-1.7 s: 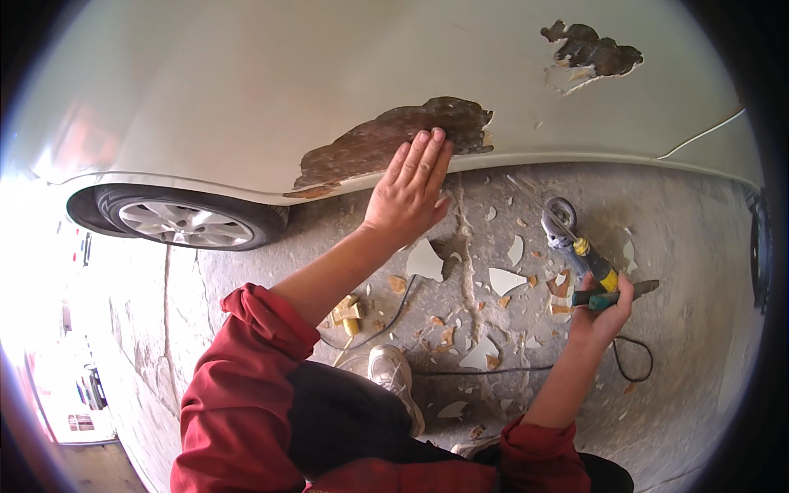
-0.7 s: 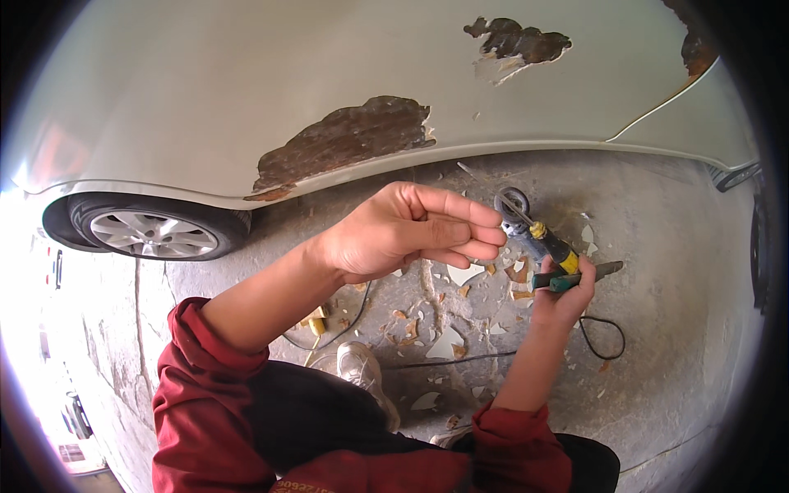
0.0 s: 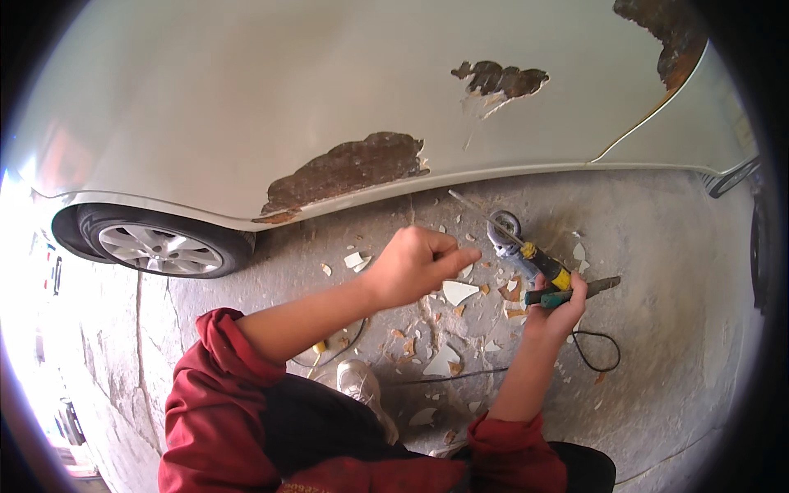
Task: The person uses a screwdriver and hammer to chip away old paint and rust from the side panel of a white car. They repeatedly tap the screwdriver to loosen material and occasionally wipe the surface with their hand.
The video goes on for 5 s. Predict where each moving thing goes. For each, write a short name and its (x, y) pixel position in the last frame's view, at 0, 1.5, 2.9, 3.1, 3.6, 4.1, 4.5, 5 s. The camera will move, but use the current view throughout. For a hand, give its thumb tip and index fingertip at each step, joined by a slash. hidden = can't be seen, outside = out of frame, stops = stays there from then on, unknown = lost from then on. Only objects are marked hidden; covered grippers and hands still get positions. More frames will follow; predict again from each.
yellow and black screwdriver: (547, 266) (697, 181) (679, 194) (673, 190) (654, 178) (649, 199) (639, 204) (639, 190)
green-handled pliers: (571, 293) hidden hidden (716, 265) (742, 277) (689, 297) (677, 316) (688, 270)
left hand: (476, 266)/(457, 266) (679, 179)/(671, 145) (665, 198)/(646, 160) (663, 191)/(643, 156) (643, 184)/(624, 154) (627, 203)/(614, 166) stops

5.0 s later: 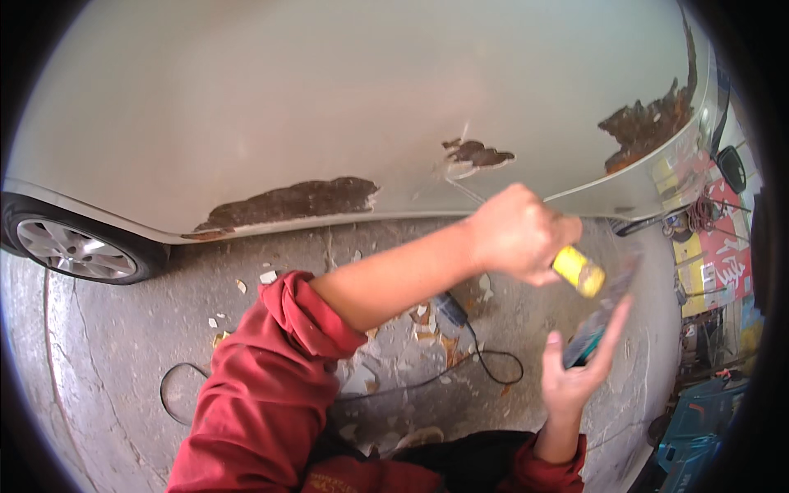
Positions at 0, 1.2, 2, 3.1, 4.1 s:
yellow and black screwdriver: (567, 261) (571, 280) (564, 270) (534, 244) (555, 274)
green-handled pliers: (599, 320) (645, 342) (635, 363) (629, 336) (578, 320)
left hand: (555, 269)/(549, 245) (546, 281)/(552, 258) (544, 271)/(543, 247) (528, 254)/(521, 233) (540, 270)/(539, 249)
right hand: (572, 333)/(612, 313) (597, 343)/(661, 321) (577, 357)/(644, 326) (574, 339)/(643, 307) (539, 337)/(613, 292)

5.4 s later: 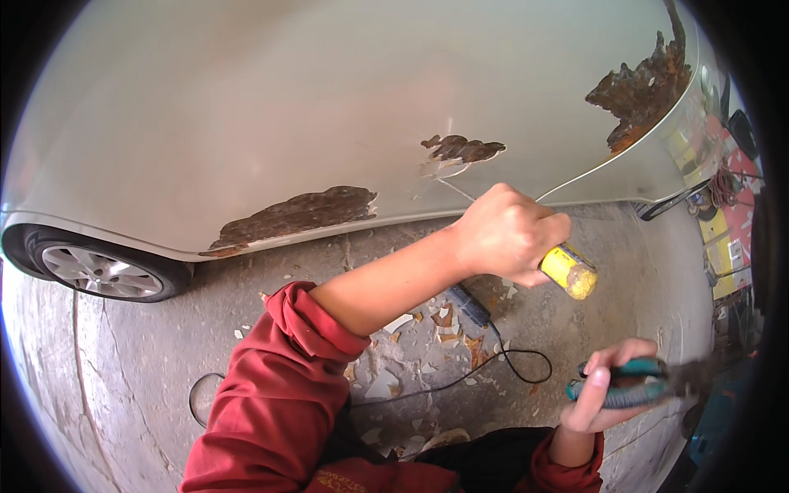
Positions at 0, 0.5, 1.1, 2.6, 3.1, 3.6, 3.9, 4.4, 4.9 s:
yellow and black screwdriver: (557, 263) (552, 262) (527, 249) (565, 253) (567, 230) (562, 234) (533, 256) (552, 271) (543, 267)
green-handled pliers: (646, 382) (578, 306) (580, 306) (598, 307) (606, 300) (615, 294) (619, 290) (650, 332) (581, 340)
left hand: (545, 262)/(537, 241) (543, 256)/(538, 237) (526, 255)/(517, 234) (547, 259)/(541, 233) (547, 246)/(539, 218) (549, 252)/(535, 224) (522, 269)/(518, 243) (539, 270)/(534, 250) (536, 264)/(524, 245)
right hand: (573, 356)/(635, 318) (561, 329)/(610, 295) (550, 337)/(607, 280) (572, 331)/(628, 287) unknown

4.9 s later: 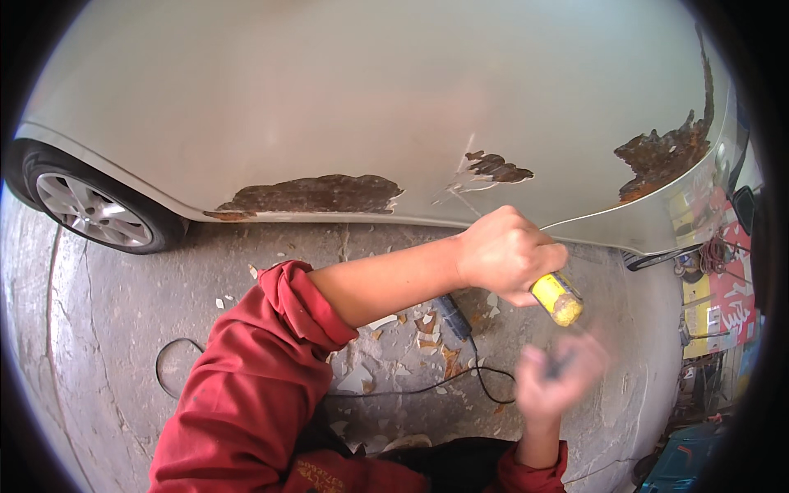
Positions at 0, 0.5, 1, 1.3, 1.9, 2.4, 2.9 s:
yellow and black screwdriver: (547, 290) (524, 278) (541, 299) (540, 296) (529, 302) (535, 289) (533, 286)
green-handled pliers: (570, 361) (550, 311) (622, 376) (615, 388) (620, 372) (605, 361) (603, 392)
left hand: (540, 286)/(535, 266) (519, 278)/(515, 258) (534, 293)/(532, 276) (531, 289)/(528, 272) (527, 298)/(523, 280) (529, 289)/(525, 270) (526, 289)/(521, 265)
right hand: (546, 356)/(589, 332) (533, 343)/(586, 301) (554, 364)/(633, 348) (557, 371)/(602, 354) (566, 373)/(635, 360) (548, 365)/(610, 339) (551, 365)/(595, 352)

